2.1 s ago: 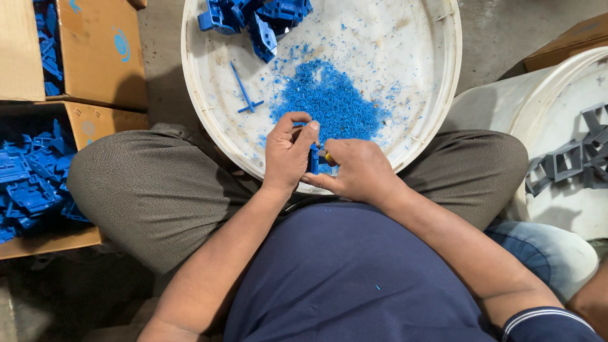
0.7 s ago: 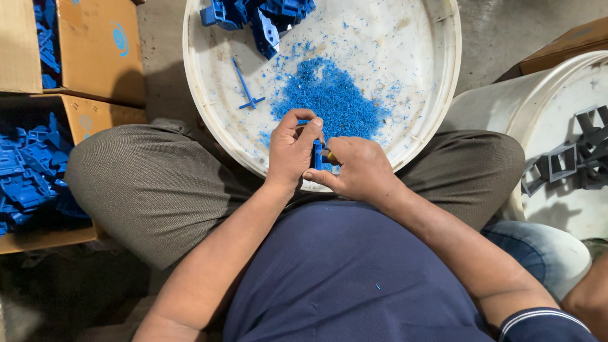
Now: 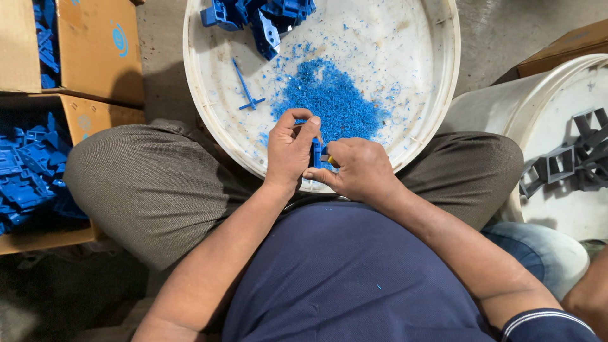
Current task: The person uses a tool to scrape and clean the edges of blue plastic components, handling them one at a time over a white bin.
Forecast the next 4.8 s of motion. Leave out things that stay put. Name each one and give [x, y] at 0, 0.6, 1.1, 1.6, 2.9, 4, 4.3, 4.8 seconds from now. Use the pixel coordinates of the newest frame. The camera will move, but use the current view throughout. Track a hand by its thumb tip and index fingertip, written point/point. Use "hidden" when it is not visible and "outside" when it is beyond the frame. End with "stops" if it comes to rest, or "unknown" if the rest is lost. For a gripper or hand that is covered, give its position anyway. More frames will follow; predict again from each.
blue plastic component: [313, 147] [311, 145] [317, 148] [317, 151] [324, 146] [316, 129] [316, 128] [305, 147]
yellow utility knife: [334, 161] [336, 163] [345, 142] [341, 145] [343, 155] [344, 146] [346, 152] [332, 152]
left hand: [317, 120]/[316, 121] [309, 117]/[309, 118] [307, 117]/[311, 138] [312, 118]/[313, 141] [319, 118]/[314, 141] [320, 138]/[316, 134] [321, 135]/[316, 132] [291, 110]/[299, 131]
right hand: [306, 178]/[337, 165] [308, 172]/[337, 167] [315, 174]/[340, 148] [312, 172]/[338, 146] [320, 161]/[343, 162] [318, 155]/[346, 155] [317, 157]/[344, 160] [331, 150]/[322, 149]

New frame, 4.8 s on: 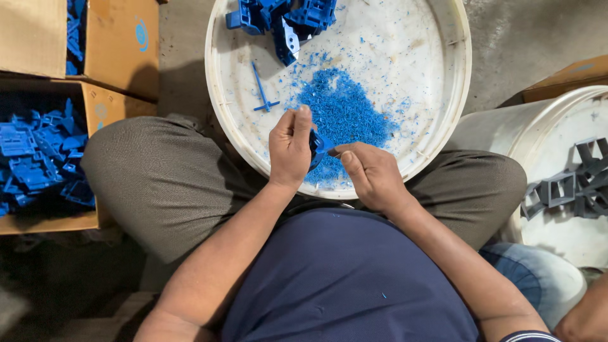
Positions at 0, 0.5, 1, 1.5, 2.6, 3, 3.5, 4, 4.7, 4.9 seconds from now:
left hand: [305, 110]/[310, 131] [320, 117]/[310, 137] [323, 117]/[312, 139] [324, 117]/[314, 137] [331, 120]/[324, 137] [333, 122]/[324, 139] [333, 122]/[324, 139] [333, 119]/[323, 138] [330, 115]/[323, 134] [330, 115]/[324, 135]
right hand: [342, 153]/[332, 151] [333, 159]/[330, 155] [330, 160]/[332, 156] [328, 161]/[331, 156] [320, 180]/[343, 147] [319, 181]/[345, 152] [319, 185]/[344, 150] [316, 179]/[344, 166] [316, 176]/[343, 168] [319, 179]/[348, 162]

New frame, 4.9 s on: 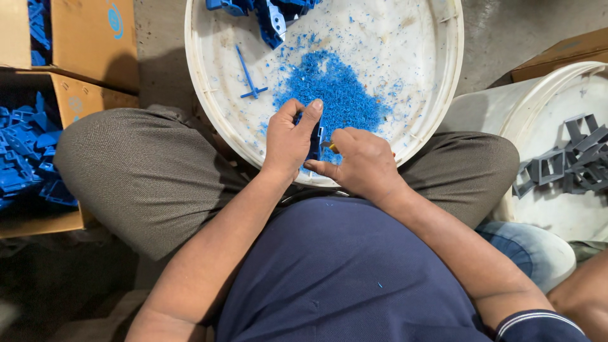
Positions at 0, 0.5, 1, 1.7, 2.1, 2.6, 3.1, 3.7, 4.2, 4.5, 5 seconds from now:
blue plastic component: [314, 140] [314, 140] [313, 130] [315, 128] [316, 128] [318, 128] [318, 139] stops
yellow utility knife: [338, 147] [339, 150] [341, 151] [340, 144] [342, 142] [342, 147] [340, 124] [337, 158] [340, 141] [339, 142] [337, 154]
left hand: [318, 104]/[313, 124] [317, 102]/[312, 124] [299, 97]/[302, 116] [293, 100]/[305, 116] [294, 101]/[306, 117] [298, 104]/[306, 117] [311, 107]/[310, 120] [308, 104]/[307, 120] [307, 103]/[305, 119] [306, 103]/[306, 119] [311, 103]/[308, 119]
right hand: [310, 169]/[339, 151] [309, 169]/[336, 154] [313, 158]/[342, 156] [317, 145]/[338, 157] [318, 145]/[339, 157] [319, 145]/[339, 157] [339, 120]/[342, 121] [330, 156]/[337, 155] [314, 162]/[331, 141] [314, 160]/[332, 138] [312, 165]/[340, 163]

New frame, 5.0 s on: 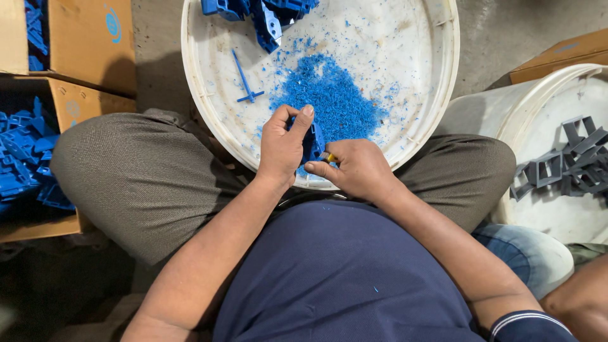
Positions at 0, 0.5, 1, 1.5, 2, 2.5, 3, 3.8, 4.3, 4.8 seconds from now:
blue plastic component: [312, 142] [310, 143] [313, 147] [309, 141] [315, 139] [325, 171] [350, 101] [337, 56] [320, 87] [321, 88]
yellow utility knife: [333, 159] [343, 150] [333, 155] [334, 162] [346, 153] [358, 152] [374, 99] [365, 83] [334, 113] [329, 125]
left hand: [307, 109]/[304, 124] [300, 113]/[303, 126] [300, 105]/[303, 138] [290, 103]/[304, 121] [280, 106]/[312, 114] [329, 143]/[326, 134] [363, 97]/[356, 85] [340, 27]/[324, 42] [320, 68]/[317, 68] [320, 68]/[317, 69]
right hand: [308, 170]/[336, 168] [314, 168]/[334, 153] [310, 170]/[334, 162] [310, 170]/[340, 170] [320, 176]/[336, 150] [337, 161]/[339, 151] [352, 107]/[357, 96] [368, 94]/[359, 89] [340, 124]/[333, 115] [338, 128]/[324, 130]

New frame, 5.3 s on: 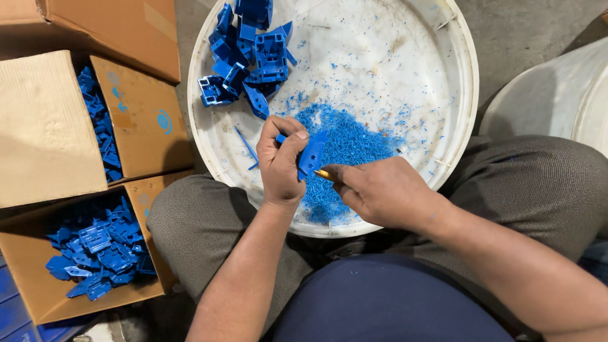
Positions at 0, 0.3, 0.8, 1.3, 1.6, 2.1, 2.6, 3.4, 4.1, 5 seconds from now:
yellow utility knife: [329, 176] [334, 165] [333, 172] [333, 175] [332, 173] [332, 176] [329, 179] [335, 170] [329, 172] [335, 162]
right hand: [341, 190]/[327, 171] [340, 177]/[342, 170] [339, 184]/[344, 178] [339, 189]/[338, 175] [342, 183]/[341, 172] [336, 187]/[345, 184] [337, 189]/[342, 183] [339, 184]/[347, 183] [330, 182]/[331, 164] [339, 174]/[331, 160]

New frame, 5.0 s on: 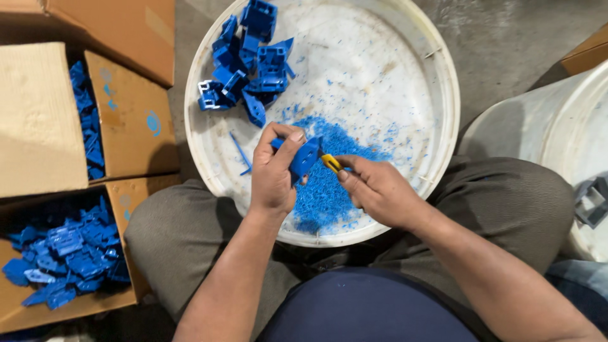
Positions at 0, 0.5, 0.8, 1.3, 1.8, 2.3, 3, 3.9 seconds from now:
blue plastic component: [302, 157] [307, 158] [306, 159] [305, 158] [305, 155] [303, 153] [320, 164] [316, 179]
yellow utility knife: [335, 166] [329, 177] [325, 183] [326, 175] [332, 172] [357, 160] [356, 148] [337, 185]
left hand: [296, 136]/[294, 140] [300, 140]/[295, 150] [295, 142]/[294, 150] [295, 139]/[293, 150] [293, 136]/[289, 153] [295, 130]/[293, 144] [343, 187]/[326, 147] [334, 204]/[332, 170]
right hand: [340, 177]/[330, 164] [333, 185]/[326, 183] [329, 191]/[322, 187] [335, 186]/[326, 174] [338, 184]/[337, 176] [353, 172]/[357, 165] [351, 158]/[342, 156] [342, 191]/[344, 175]

